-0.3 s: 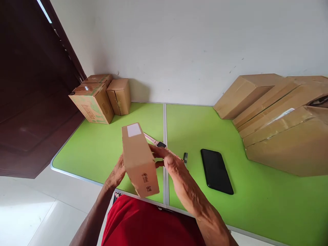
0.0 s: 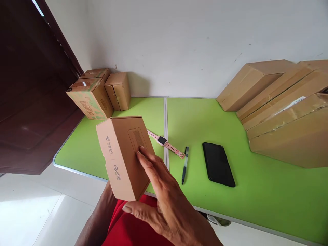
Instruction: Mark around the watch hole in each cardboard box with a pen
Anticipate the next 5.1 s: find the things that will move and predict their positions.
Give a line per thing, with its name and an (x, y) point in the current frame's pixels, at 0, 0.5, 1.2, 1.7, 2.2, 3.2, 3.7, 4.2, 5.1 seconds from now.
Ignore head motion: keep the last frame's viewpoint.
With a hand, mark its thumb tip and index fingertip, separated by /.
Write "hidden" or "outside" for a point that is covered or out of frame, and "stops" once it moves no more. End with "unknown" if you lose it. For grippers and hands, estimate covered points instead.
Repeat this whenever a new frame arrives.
small flat cardboard box with black text: (126, 157) (151, 140) (164, 161) (176, 177) (156, 187) (157, 187) (156, 187) (177, 204) (172, 200)
pen with black grip: (185, 165) (185, 165) (185, 165) (185, 165) (185, 165) (185, 165) (190, 166) (231, 204) (237, 172)
right hand: (124, 207)/(134, 150) (166, 168)/(181, 136) (188, 182)/(179, 161) (179, 163)/(194, 152) (168, 178)/(189, 160) (198, 155)/(190, 151) (189, 169)/(197, 176) (190, 184)/(185, 177) (215, 163)/(207, 166)

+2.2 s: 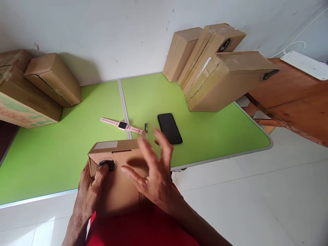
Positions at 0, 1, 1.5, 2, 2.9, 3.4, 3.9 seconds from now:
small flat cardboard box with black text: (122, 174) (123, 174) (123, 174) (139, 182) (136, 179) (132, 178) (130, 180)
pen with black grip: (146, 131) (146, 131) (150, 140) (150, 168) (139, 140) (146, 116) (143, 122)
left hand: (107, 158)/(107, 154) (109, 158)/(109, 154) (108, 165)/(105, 152) (127, 171)/(124, 152) (120, 168)/(116, 150) (115, 164)/(113, 153) (116, 164)/(115, 152)
right hand: (126, 163)/(135, 139) (151, 130)/(144, 128) (151, 143)/(156, 147) (138, 162)/(131, 158) (152, 135)/(149, 139) (147, 123)/(149, 127) (162, 133)/(175, 129)

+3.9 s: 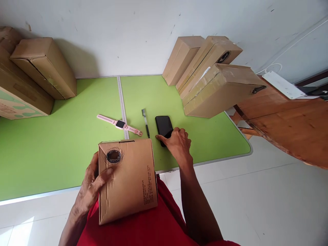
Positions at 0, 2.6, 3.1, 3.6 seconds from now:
black smartphone: (165, 128) (125, 172) stops
small flat cardboard box with black text: (128, 180) hidden hidden (108, 165)
right hand: (158, 135)/(171, 131) (145, 163)/(140, 171) (142, 165)/(137, 177) (143, 163)/(141, 174)

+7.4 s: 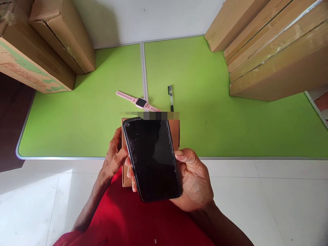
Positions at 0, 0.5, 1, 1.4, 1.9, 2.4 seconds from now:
black smartphone: (152, 159) (153, 156) (171, 142) (205, 116) (195, 114) (193, 112)
small flat cardboard box with black text: hidden hidden (135, 155) (148, 155) (148, 154) (155, 136)
right hand: (173, 152)/(171, 161) (175, 147)/(171, 164) (195, 132)/(169, 140) (212, 102)/(203, 111) (199, 106)/(201, 116) (196, 114)/(195, 114)

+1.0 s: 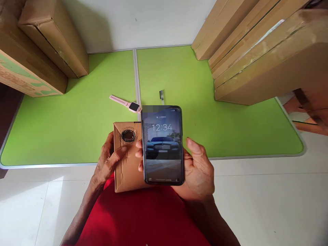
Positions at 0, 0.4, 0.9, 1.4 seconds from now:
black smartphone: (163, 145) (194, 119) (185, 117) (183, 115)
small flat cardboard box with black text: (129, 159) (142, 158) (142, 158) (148, 139)
left hand: (128, 145)/(126, 135) (128, 145)/(126, 133) (126, 146)/(124, 132) (137, 125)/(126, 109)
right hand: (184, 135)/(160, 142) (199, 106)/(192, 114) (188, 110)/(190, 119) (187, 118)/(185, 117)

